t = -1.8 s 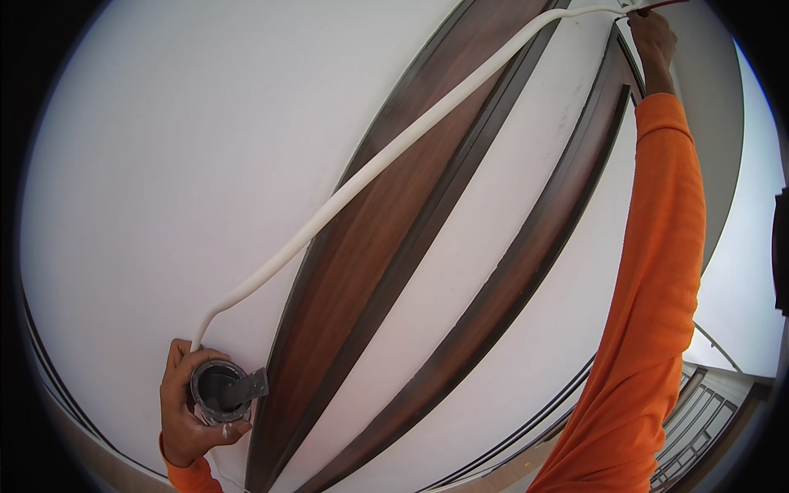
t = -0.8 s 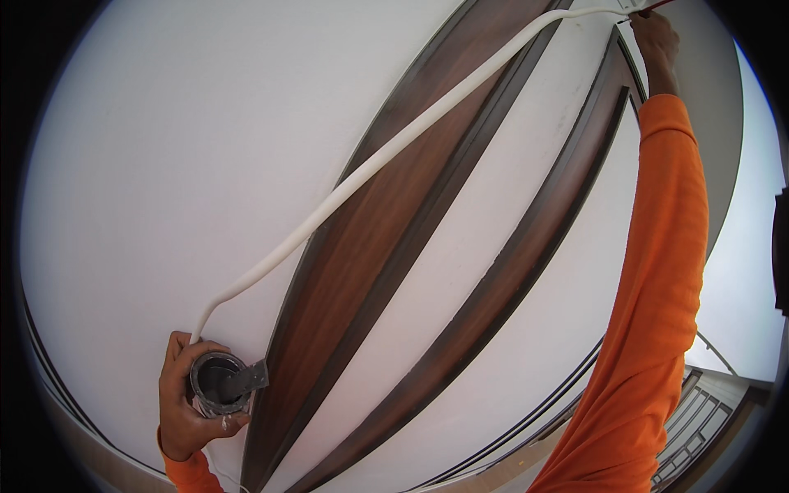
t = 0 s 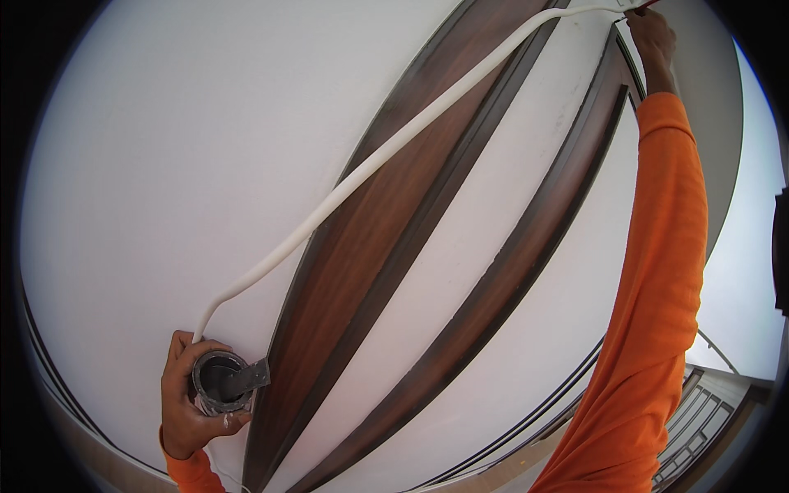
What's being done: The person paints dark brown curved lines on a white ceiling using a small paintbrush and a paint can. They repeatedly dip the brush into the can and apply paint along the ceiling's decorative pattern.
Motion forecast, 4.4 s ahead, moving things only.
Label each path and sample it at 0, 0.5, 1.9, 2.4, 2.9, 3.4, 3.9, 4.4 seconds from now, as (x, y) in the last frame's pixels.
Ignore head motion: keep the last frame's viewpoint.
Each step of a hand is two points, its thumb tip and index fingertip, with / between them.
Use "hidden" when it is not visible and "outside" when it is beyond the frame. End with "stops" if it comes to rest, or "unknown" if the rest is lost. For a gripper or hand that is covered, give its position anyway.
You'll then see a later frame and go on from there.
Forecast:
thin red paintbrush: (646, 5) (645, 7) (655, 34) (658, 53) (672, 116) (498, 366) (374, 447) (380, 437)
white electrical cable: (344, 189) (346, 189) (340, 183) (321, 174) (293, 167) (244, 158) (207, 198) (197, 227)
left hand: (250, 416)/(224, 356) (249, 416)/(225, 357) (250, 414)/(225, 356) (254, 415)/(225, 354) (248, 414)/(224, 355) (245, 415)/(225, 354) (242, 425)/(220, 357) (243, 432)/(224, 358)
right hand: (628, 9)/(636, 8) (633, 14)/(634, 18) (630, 26)/(635, 36) (640, 41)/(638, 49) (661, 88)/(658, 89) (483, 344)/(487, 340) (360, 427)/(363, 421) (376, 430)/(369, 425)

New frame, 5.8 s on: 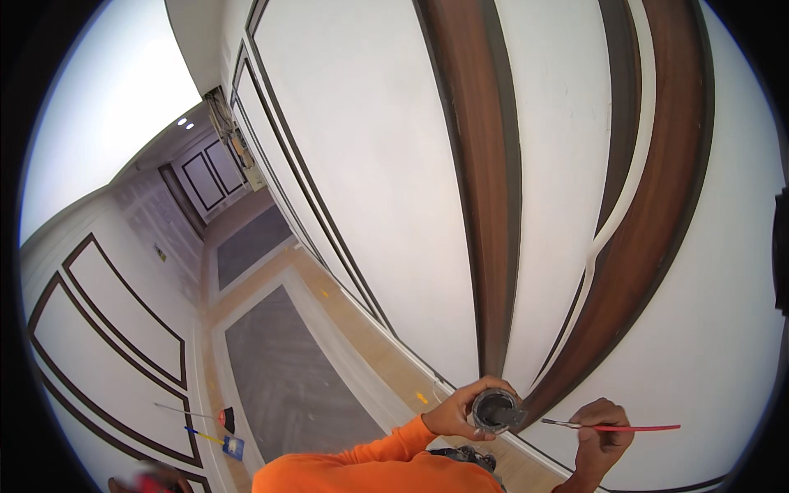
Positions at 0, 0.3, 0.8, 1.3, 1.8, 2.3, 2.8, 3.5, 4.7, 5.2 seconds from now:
small open paint can with stirrer: (496, 412) (495, 413) (497, 414) (512, 411) (497, 382) (473, 366) (479, 394) (493, 380) (424, 390) (410, 386)
thin red paintbrush: (611, 428) (587, 417) (566, 417) (597, 406) (596, 386) (597, 428) (596, 466) (523, 391) (436, 380) (418, 376)
left hand: (491, 438)/(510, 391) (490, 439)/(511, 393) (484, 442)/(514, 395) (499, 436)/(528, 390) (490, 409)/(517, 365) (472, 399)/(500, 360) (472, 417)/(500, 383) (479, 398)/(514, 377) (422, 401)/(430, 376) (410, 394)/(412, 373)
right hand: (578, 426)/(586, 425) (540, 417)/(552, 416) (534, 414)/(541, 409) (564, 408)/(570, 401) (575, 389)/(575, 380) (581, 414)/(581, 404) (585, 456)/(582, 459) (523, 398)/(529, 399) outside (495, 472)/(490, 475)

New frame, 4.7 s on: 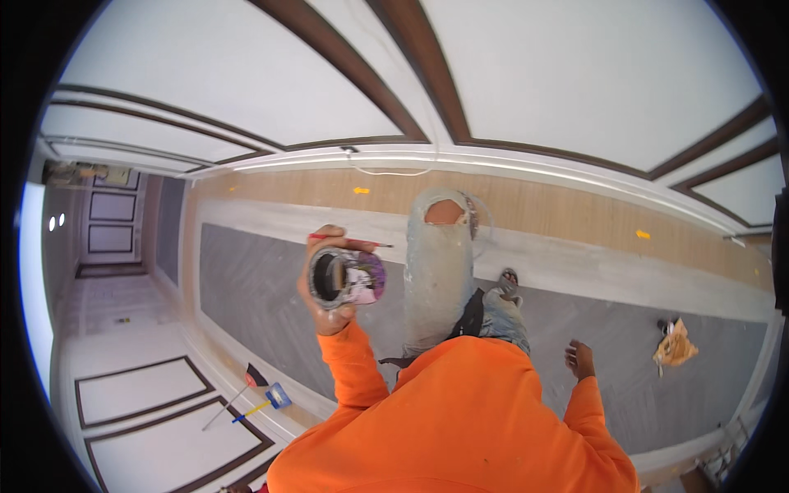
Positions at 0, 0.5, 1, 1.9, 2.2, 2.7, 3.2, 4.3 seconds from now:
small open paint can with stirrer: (346, 277) (335, 276) (332, 255) (430, 296) (402, 381) (376, 342) (594, 340) hidden
thin red paintbrush: (351, 240) (335, 248) (334, 231) (442, 252) (427, 337) (408, 295) (617, 271) hidden
paint-splattered bucket: (454, 216) (454, 216) (450, 201) (549, 252) (613, 295) (562, 276) (586, 265) hidden
left hand: (354, 310)/(342, 238) (340, 297)/(326, 249) (338, 273)/(316, 236) (434, 335)/(414, 250) (399, 424)/(391, 324) (366, 390)/(363, 286) (586, 406)/(594, 250) unknown
right hand: (577, 343)/(571, 348) (559, 276)/(555, 283) (470, 216)/(489, 215) (530, 269)/(527, 263) (573, 284)/(573, 281) (534, 286)/(535, 280) (548, 287)/(552, 285) (718, 250)/(700, 254)

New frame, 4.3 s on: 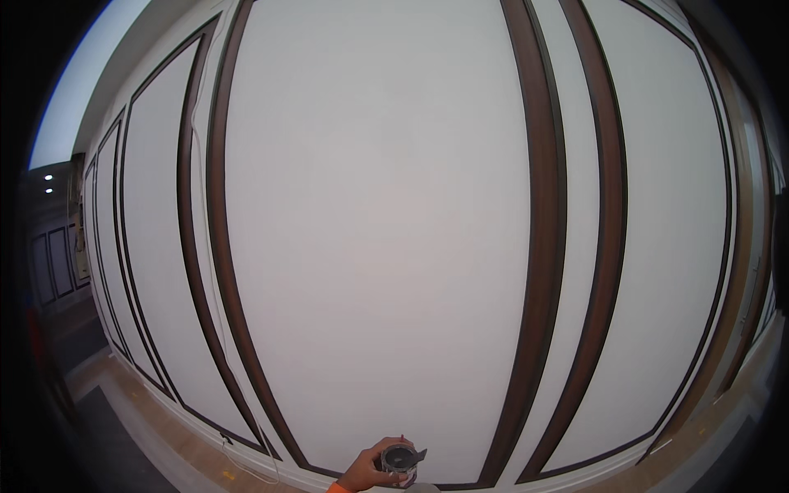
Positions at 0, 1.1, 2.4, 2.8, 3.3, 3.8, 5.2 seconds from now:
small open paint can with stirrer: (398, 462) (691, 105) (497, 53) (467, 75) (445, 86) (433, 88) (413, 81)
thin red paintbrush: hidden (689, 116) (568, 4) (494, 16) (469, 49) (459, 54) (460, 35)
left hand: (406, 475)/(408, 446) (704, 104)/(693, 114) (500, 36)/(516, 55) (472, 61)/(481, 74) (450, 73)/(454, 86) (438, 76)/(445, 86) (412, 73)/(428, 77)
right hand: outside (698, 124)/(691, 128) (567, 3)/(566, 9) (483, 27)/(489, 28) (456, 69)/(449, 64) (443, 74)/(434, 69) (459, 29)/(464, 35)

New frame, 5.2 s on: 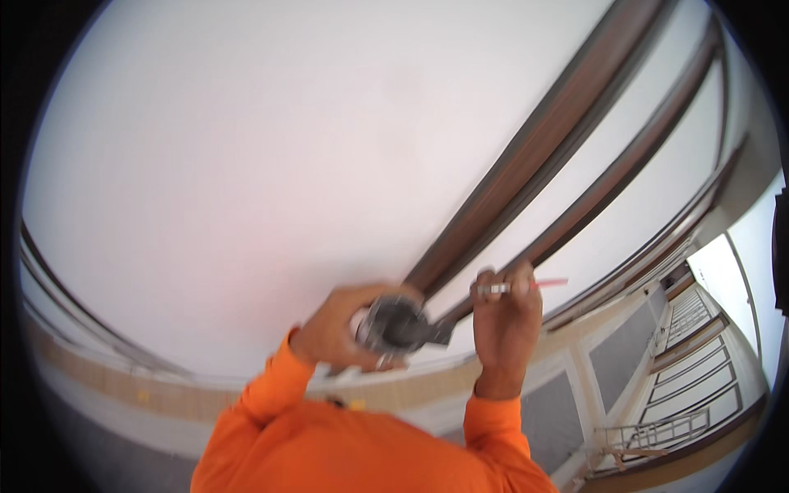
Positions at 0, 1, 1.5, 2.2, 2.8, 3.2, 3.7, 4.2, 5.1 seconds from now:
small open paint can with stirrer: (393, 327) (348, 287) (345, 293) (355, 280) (349, 284) stops
left hand: (403, 368)/(416, 307) (368, 320)/(365, 263) (354, 298)/(356, 264) (362, 289)/(359, 257) (357, 292)/(351, 261) (356, 296)/(351, 264) stops

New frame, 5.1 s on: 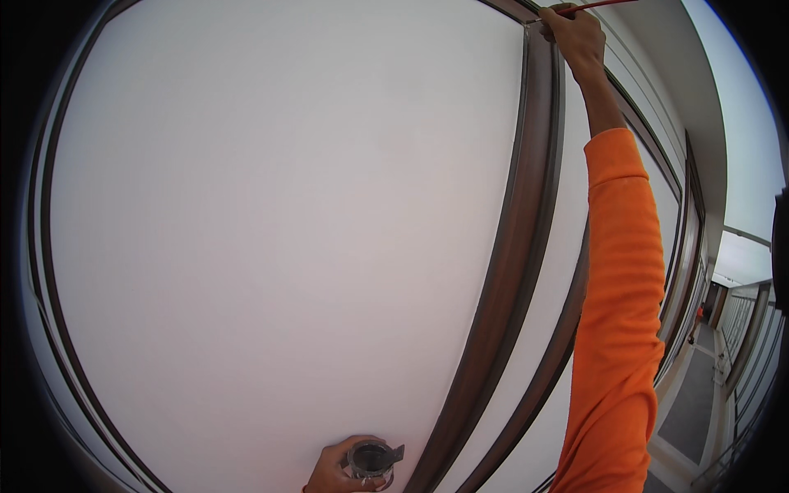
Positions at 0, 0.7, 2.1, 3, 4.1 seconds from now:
small open paint can with stirrer: (369, 462) (373, 463) (405, 435) (428, 417) (469, 391)
thin red paintbrush: (582, 7) (569, 7) (588, 28) (591, 39) (608, 56)
left hand: (380, 470)/(370, 444) (382, 468)/(384, 445) (417, 443)/(416, 417) (438, 419)/(438, 400) (481, 396)/(476, 374)
right hand: (546, 13)/(550, 20) (545, 7)/(548, 15) (559, 32)/(560, 30) (567, 43)/(565, 42) (584, 60)/(585, 57)

